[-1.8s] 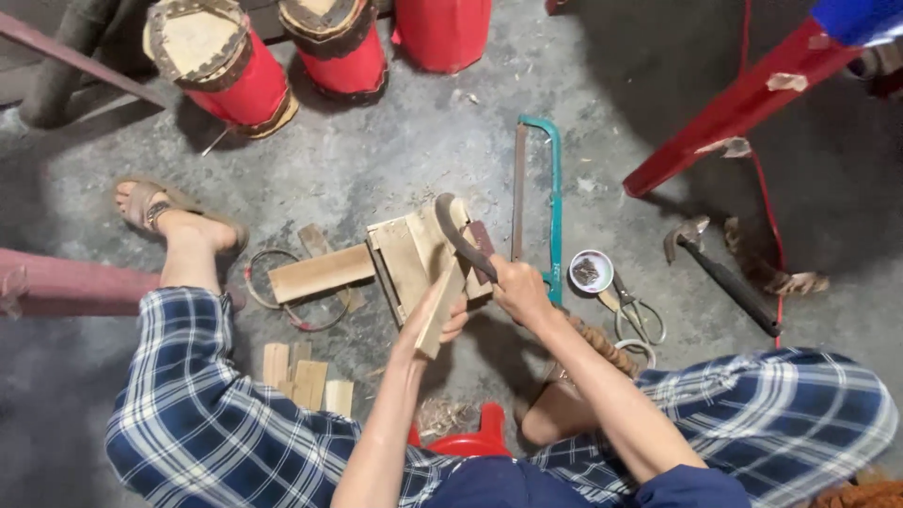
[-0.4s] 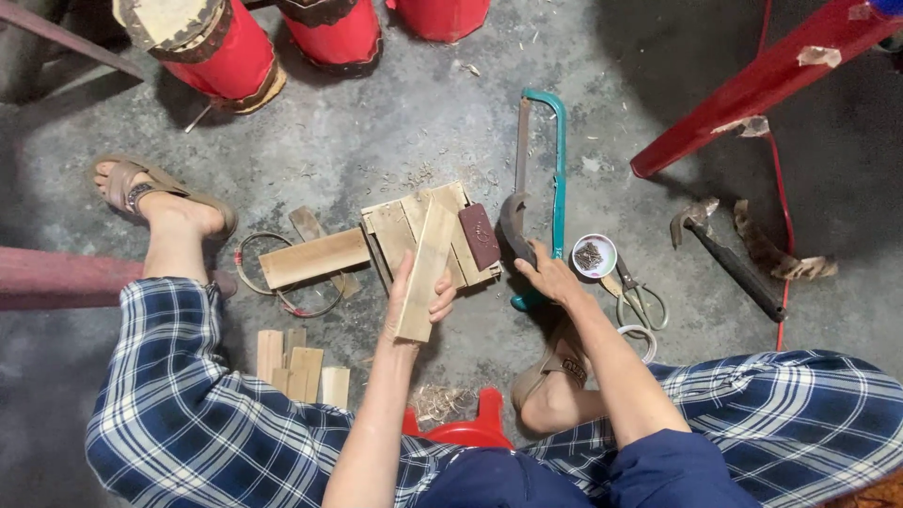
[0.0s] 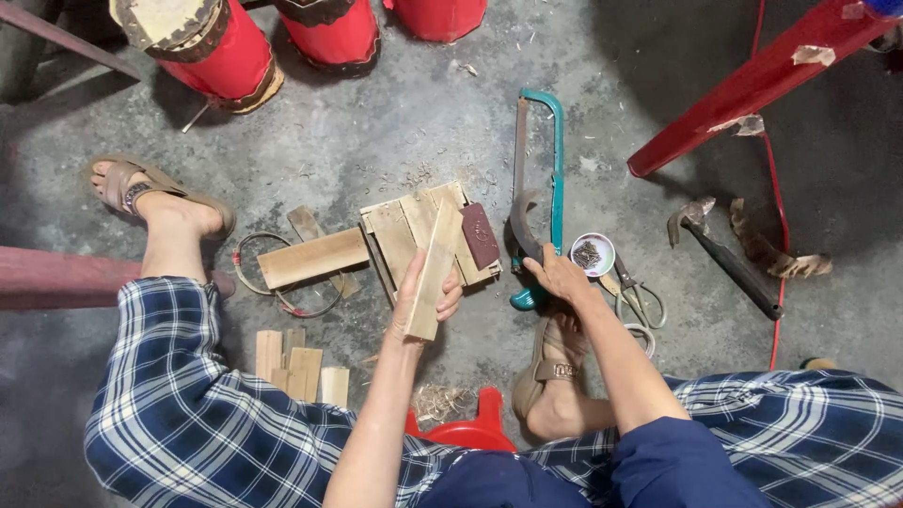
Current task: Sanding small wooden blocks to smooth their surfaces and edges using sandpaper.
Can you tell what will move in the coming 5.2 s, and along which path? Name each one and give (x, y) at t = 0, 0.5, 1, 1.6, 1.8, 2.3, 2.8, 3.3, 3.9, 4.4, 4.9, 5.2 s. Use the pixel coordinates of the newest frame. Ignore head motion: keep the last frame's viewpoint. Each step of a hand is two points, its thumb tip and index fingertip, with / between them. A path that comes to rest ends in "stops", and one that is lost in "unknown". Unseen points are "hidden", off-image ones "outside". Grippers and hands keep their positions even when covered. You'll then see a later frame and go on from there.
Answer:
pale wooden slat: (433, 272) (431, 267) (431, 266) (428, 266) (422, 283) (432, 285) (448, 284) (442, 285) (441, 286) (439, 264) (441, 279) (439, 273)
maroon sandpaper block: (480, 236) (480, 236) (480, 236) (483, 213) (428, 246) (424, 239) (454, 212) (439, 246) (457, 221) (418, 287) (445, 235) (438, 243)
left hand: (417, 244)/(446, 274) (415, 243)/(445, 269) (413, 243)/(445, 266) (411, 242)/(447, 261) (415, 239)/(435, 255) (432, 251)/(451, 260) (447, 249)/(462, 232) (442, 255)/(464, 262) (442, 257)/(463, 273) stops
right hand: (524, 259)/(544, 258) (538, 271)/(553, 236) (526, 261)/(546, 233) (487, 215)/(495, 202) (434, 244)/(423, 221) (439, 239)/(421, 218) (470, 204)/(457, 180) (450, 237)/(434, 215) (471, 215)/(456, 189) (433, 287)/(414, 268) (457, 234)/(442, 205) (454, 242)/(439, 215)

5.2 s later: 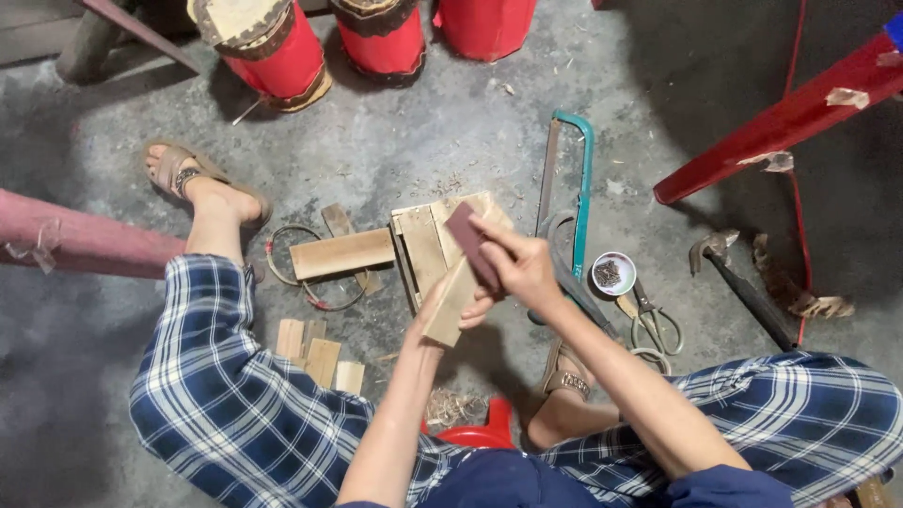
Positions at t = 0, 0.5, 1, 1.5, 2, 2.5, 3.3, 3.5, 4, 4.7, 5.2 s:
pale wooden slat: (464, 278) (463, 277) (465, 276) (466, 274) (466, 275) (464, 274) (463, 280) (483, 283) (470, 280) stops
maroon sandpaper block: (474, 244) (474, 239) (473, 241) (476, 239) (477, 237) (479, 234) (472, 237) (553, 193) (496, 237) (500, 237) (503, 225)
left hand: (464, 259)/(486, 277) (457, 265)/(482, 284) (456, 261)/(483, 280) (461, 262)/(485, 273) (460, 259)/(484, 276) (457, 258)/(482, 270) (468, 268)/(490, 287) (479, 268)/(499, 274) (480, 267)/(461, 227) (479, 268)/(467, 226) (480, 282)/(468, 239)
right hand: (484, 247)/(473, 221) (483, 240)/(472, 214) (480, 241)/(472, 215) (481, 242)/(473, 212) (482, 240)/(475, 210) (483, 237)/(476, 205) (488, 232)/(481, 201) (562, 188)/(559, 162) (501, 234)/(486, 213) (504, 229)/(491, 209) (506, 220)/(496, 194)

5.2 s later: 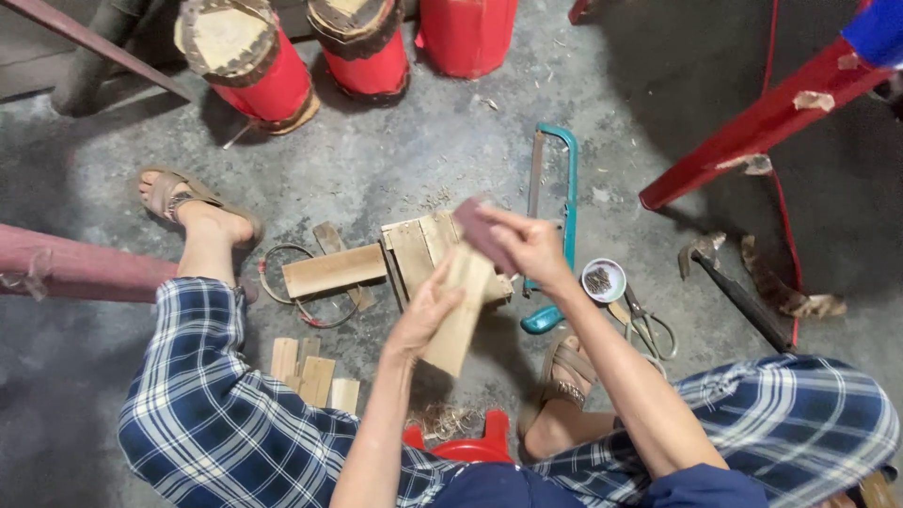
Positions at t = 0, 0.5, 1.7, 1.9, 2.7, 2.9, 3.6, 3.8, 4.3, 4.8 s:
pale wooden slat: (460, 299) (427, 250) (452, 277) (461, 281) (457, 278) (446, 273) (466, 289) stops
maroon sandpaper block: (487, 237) (518, 221) (470, 269) (507, 222) (484, 250) (464, 281) (510, 219) (492, 229) (484, 236) (490, 231)
left hand: (466, 295)/(454, 253) (428, 260)/(415, 240) (423, 258)/(477, 268) (434, 263)/(464, 246) (420, 256)/(477, 278) (418, 255)/(457, 249) (462, 284)/(459, 250) (460, 280)/(457, 251) (458, 276)/(448, 248) (459, 277)/(455, 246)
right hand: (489, 233)/(478, 208) (516, 215)/(506, 206) (465, 267)/(475, 271) (510, 226)/(515, 229) (478, 246)/(488, 252) (465, 271)/(476, 272) (508, 217)/(512, 233) (491, 224)/(496, 241) (476, 228)/(480, 240) (483, 221)/(485, 239)

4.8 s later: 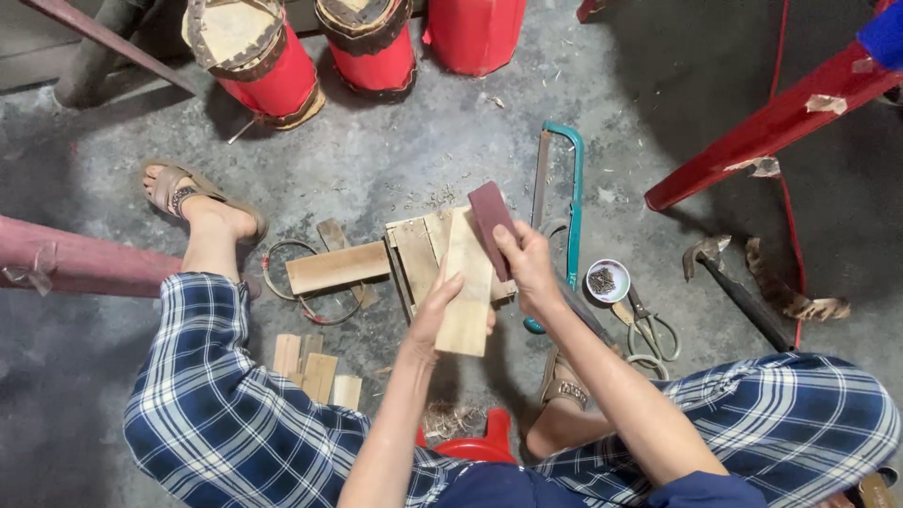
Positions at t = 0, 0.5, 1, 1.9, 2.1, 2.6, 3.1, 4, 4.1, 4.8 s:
pale wooden slat: (468, 282) (474, 284) (476, 290) (474, 286) (480, 290) (476, 293) (480, 289) (482, 302) stops
maroon sandpaper block: (497, 230) (506, 220) (515, 218) (507, 221) (517, 214) (508, 222) (544, 195) (513, 212) (512, 213) (502, 226)
left hand: (464, 276)/(460, 244) (473, 281)/(476, 255) (473, 284)/(468, 251) (469, 280)/(469, 253) (475, 282)/(471, 251) (472, 287)/(475, 266) (469, 285)/(480, 254) (500, 296)/(500, 258) (502, 300)/(499, 259) (499, 304)/(496, 264)
right hand: (489, 220)/(491, 237) (507, 217)/(511, 234) (511, 210)/(514, 226) (499, 214)/(503, 231) (515, 210)/(516, 222) (510, 214)/(515, 230) (543, 189)/(539, 197) (508, 207)/(510, 212) (506, 210)/(509, 214) (489, 226)/(506, 214)

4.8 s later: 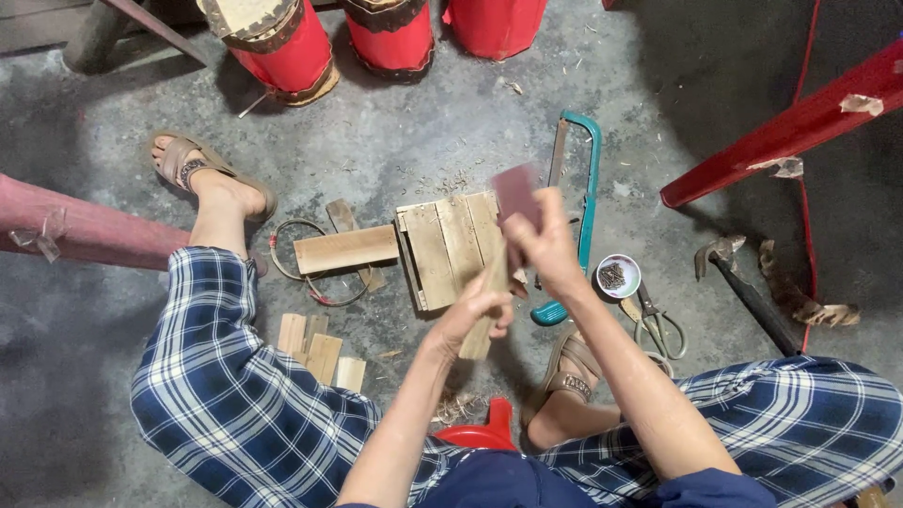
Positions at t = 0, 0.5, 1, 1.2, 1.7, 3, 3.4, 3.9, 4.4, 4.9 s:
pale wooden slat: (488, 294) (486, 295) (479, 269) (481, 273) (463, 260) (480, 287) (493, 290) (484, 278) (493, 283) (494, 280)
maroon sandpaper block: (519, 214) (519, 223) (552, 201) (538, 217) (508, 240) (513, 244) (538, 235) (525, 239) (562, 220) (558, 224)
left hand: (512, 294)/(509, 254) (506, 296)/(513, 254) (496, 266)/(475, 234) (503, 268)/(478, 233) (482, 252)/(452, 226) (503, 294)/(502, 243) (512, 304)/(505, 263) (505, 290)/(516, 260) stops
right hand: (505, 214)/(523, 203) (504, 217)/(512, 199) (547, 185)/(554, 170) (526, 198)/(533, 187) (493, 232)/(496, 205) (490, 233)/(497, 222) (518, 212)/(527, 209) (500, 220)/(511, 213) (540, 196)/(546, 190) (537, 198)/(546, 189)

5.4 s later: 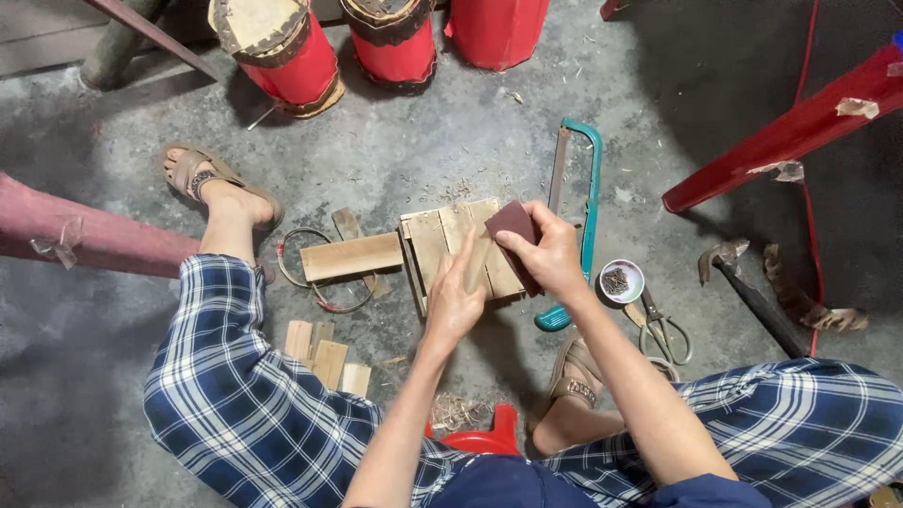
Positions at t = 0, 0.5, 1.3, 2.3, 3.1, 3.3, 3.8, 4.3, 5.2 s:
maroon sandpaper block: (518, 247) (536, 240) (528, 246) (537, 237) (527, 246) (524, 249) (508, 261) (513, 260) (507, 265)
left hand: (476, 290)/(472, 226) (474, 293)/(473, 231) (484, 302)/(487, 238) (477, 300)/(488, 238) (476, 301)/(497, 242) (480, 299)/(487, 234) stops
right hand: (494, 234)/(508, 217) (522, 215)/(538, 208) (511, 226)/(526, 225) (524, 213)/(536, 223) (512, 223)/(514, 216) (507, 228)/(509, 214) (492, 242)/(494, 234) (487, 238)/(497, 229) (482, 244)/(493, 234)

